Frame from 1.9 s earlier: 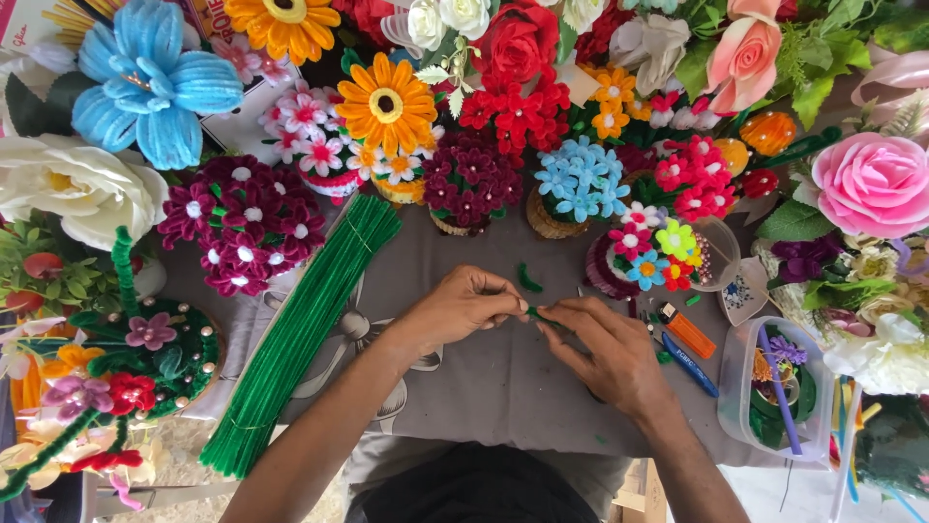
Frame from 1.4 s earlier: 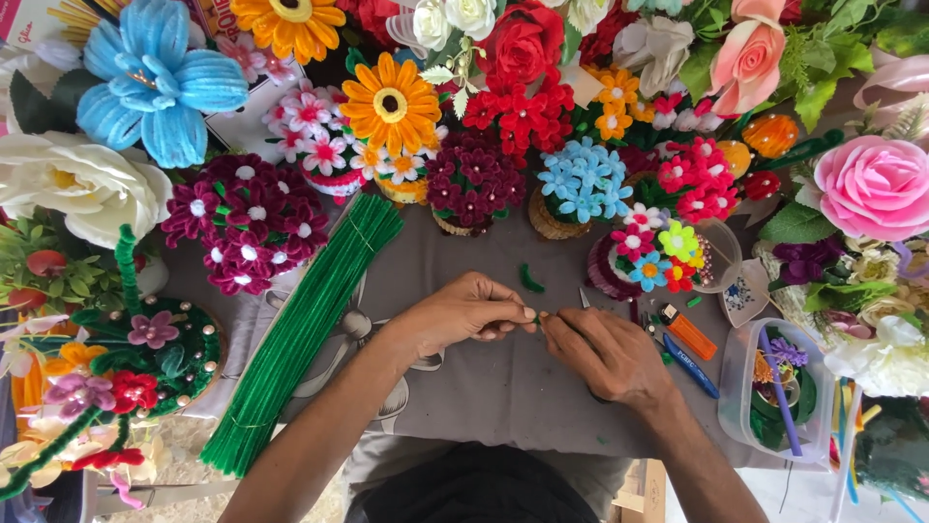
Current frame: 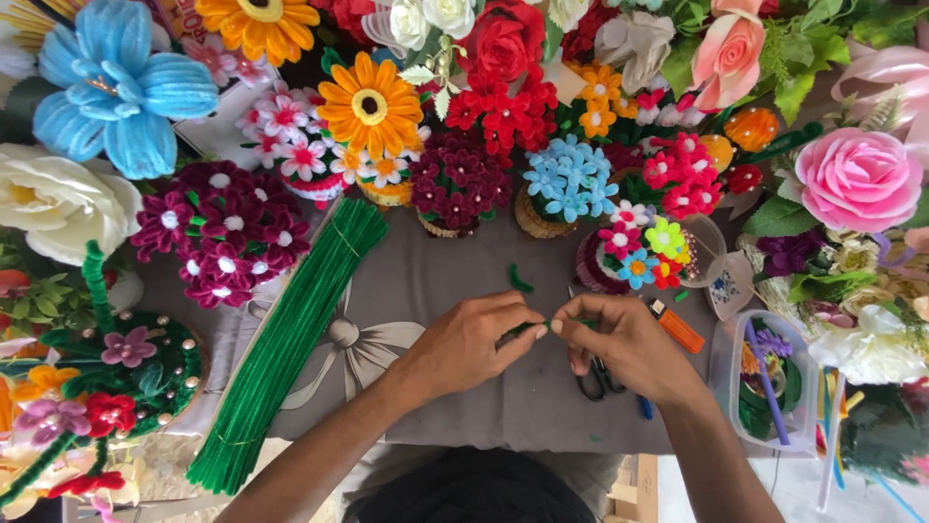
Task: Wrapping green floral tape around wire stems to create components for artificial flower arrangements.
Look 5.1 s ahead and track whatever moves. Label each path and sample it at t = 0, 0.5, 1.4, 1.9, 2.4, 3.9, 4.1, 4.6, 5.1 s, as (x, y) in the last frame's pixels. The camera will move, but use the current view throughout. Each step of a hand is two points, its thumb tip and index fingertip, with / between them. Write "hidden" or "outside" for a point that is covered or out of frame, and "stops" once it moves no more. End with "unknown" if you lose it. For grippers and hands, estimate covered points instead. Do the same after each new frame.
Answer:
short green pipe cleaner: (546, 324) (552, 313) (529, 271) (526, 266) (525, 266) (535, 304) stops
left hand: (539, 326)/(538, 332) (538, 325)/(545, 332) (521, 278)/(527, 282) (525, 281)/(524, 277) (524, 275)/(527, 278) (536, 317)/(540, 322) (537, 313)/(544, 315) (535, 291)/(529, 317) (527, 301)/(528, 308)
right hand: (558, 324)/(553, 338) (564, 316)/(561, 327) (515, 309)/(510, 322) (503, 300)/(490, 310) (504, 297)/(490, 308) (545, 321)/(545, 306) (542, 324)/(538, 303) (542, 308)/(531, 294) (542, 313)/(540, 294)

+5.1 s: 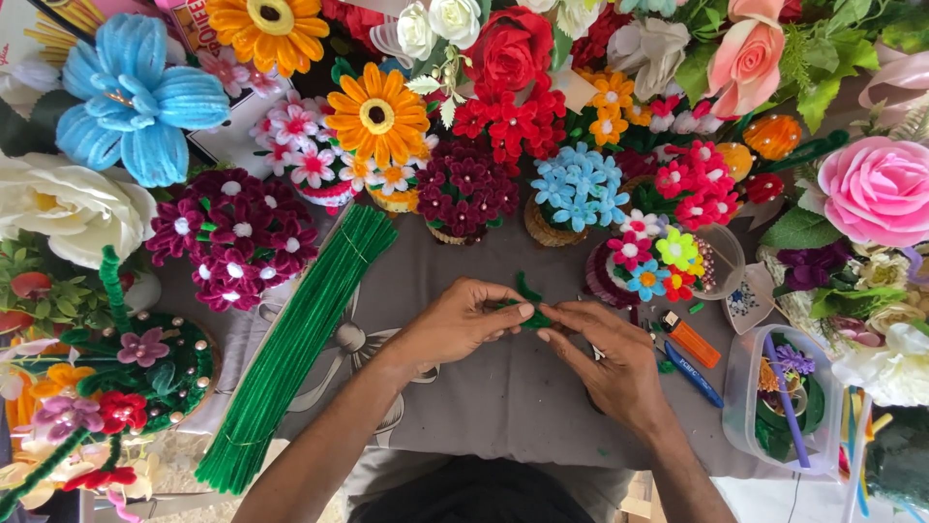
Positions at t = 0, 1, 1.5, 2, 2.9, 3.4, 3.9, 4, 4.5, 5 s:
short green pipe cleaner: (534, 318) (532, 314) (533, 321) (534, 318) (540, 293) (535, 329) (531, 368) (534, 366) (527, 338) (530, 341)
left hand: (532, 311)/(534, 319) (534, 314)/(534, 330) (538, 321)/(532, 339) (542, 313)/(538, 331) (541, 303)/(545, 293) (540, 343)/(537, 348) (528, 382)/(525, 386) (537, 380)/(535, 383) (525, 312)/(529, 340) (536, 346)/(539, 333)
right hand: (547, 325)/(546, 305) (550, 326)/(542, 314) (551, 332)/(543, 318) (548, 330)/(542, 314) (537, 322)/(531, 322) (550, 334)/(539, 300) (543, 383)/(523, 359) (548, 376)/(527, 358) (561, 352)/(547, 340) (553, 338)/(547, 332)

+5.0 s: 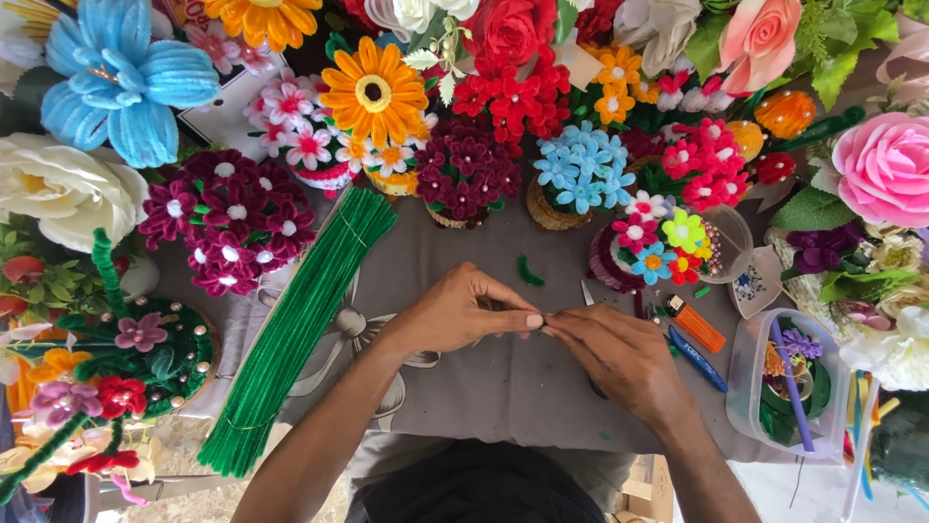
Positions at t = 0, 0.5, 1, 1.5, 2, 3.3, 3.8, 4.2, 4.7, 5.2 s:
short green pipe cleaner: (531, 326) (534, 329) (539, 306) (529, 294) (528, 290) (548, 317) (538, 357) (529, 298) (519, 311) (528, 312)
left hand: (537, 331)/(540, 318) (528, 329)/(530, 342) (529, 306)/(540, 315) (533, 294)/(535, 310) (531, 284)/(536, 302) (538, 318)/(543, 325) (527, 354)/(533, 365) (534, 301)/(533, 308) (539, 310)/(525, 327) (525, 313)/(525, 320)
right hand: (554, 323)/(548, 317) (545, 330)/(535, 326) (558, 314)/(547, 304) (545, 305)/(543, 297) (545, 295)/(546, 290) (547, 324)/(549, 323) (548, 365)/(547, 355) (552, 292)/(536, 302) (541, 306)/(536, 313) (536, 308)/(519, 300)

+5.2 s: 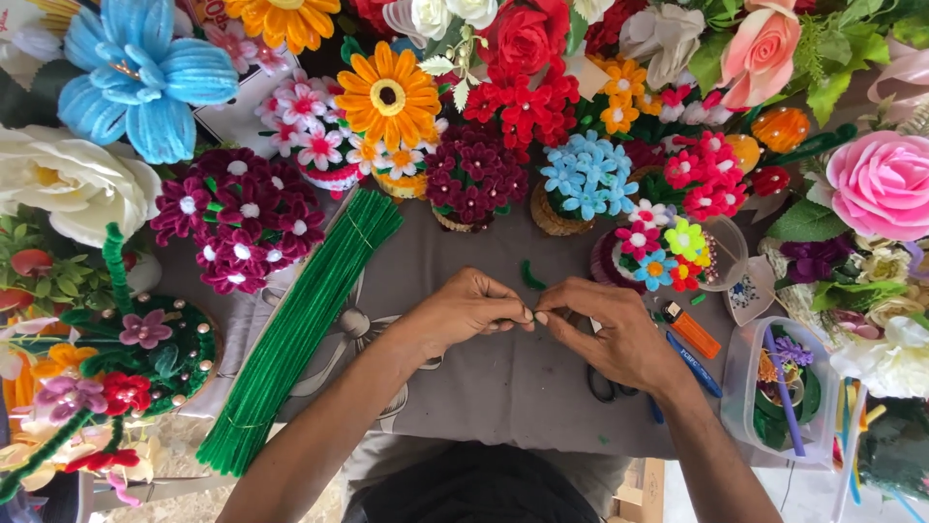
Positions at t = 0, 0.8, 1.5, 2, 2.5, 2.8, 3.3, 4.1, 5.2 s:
short green pipe cleaner: (533, 315) (520, 311) (545, 298) (547, 308) (545, 314) (553, 316) (548, 298) stops
left hand: (529, 316)/(529, 323) (528, 306)/(526, 315) (544, 298)/(550, 311) (548, 304)/(550, 321) (544, 312)/(539, 329) (546, 320)/(545, 331) (543, 301)/(543, 292) (552, 316)/(552, 308) (542, 306)/(541, 310)
right hand: (541, 311)/(525, 303) (554, 315)/(544, 321) (556, 301)/(550, 294) (553, 308)/(543, 299) (558, 318)/(549, 318) (561, 327)/(553, 320) (559, 312)/(552, 310) (564, 305)/(561, 304) (559, 311)/(549, 297)

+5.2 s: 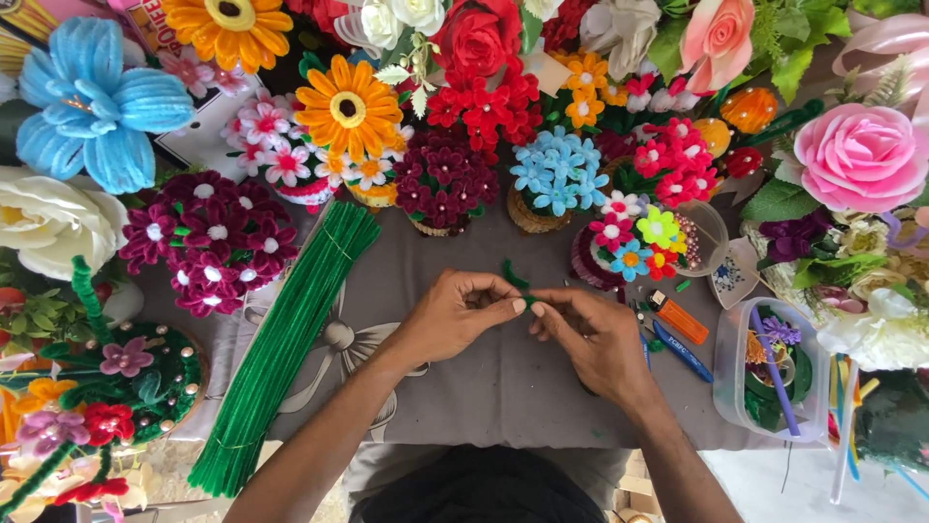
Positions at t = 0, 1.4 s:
right hand: (539, 308)/(529, 295) (528, 293)/(520, 299)

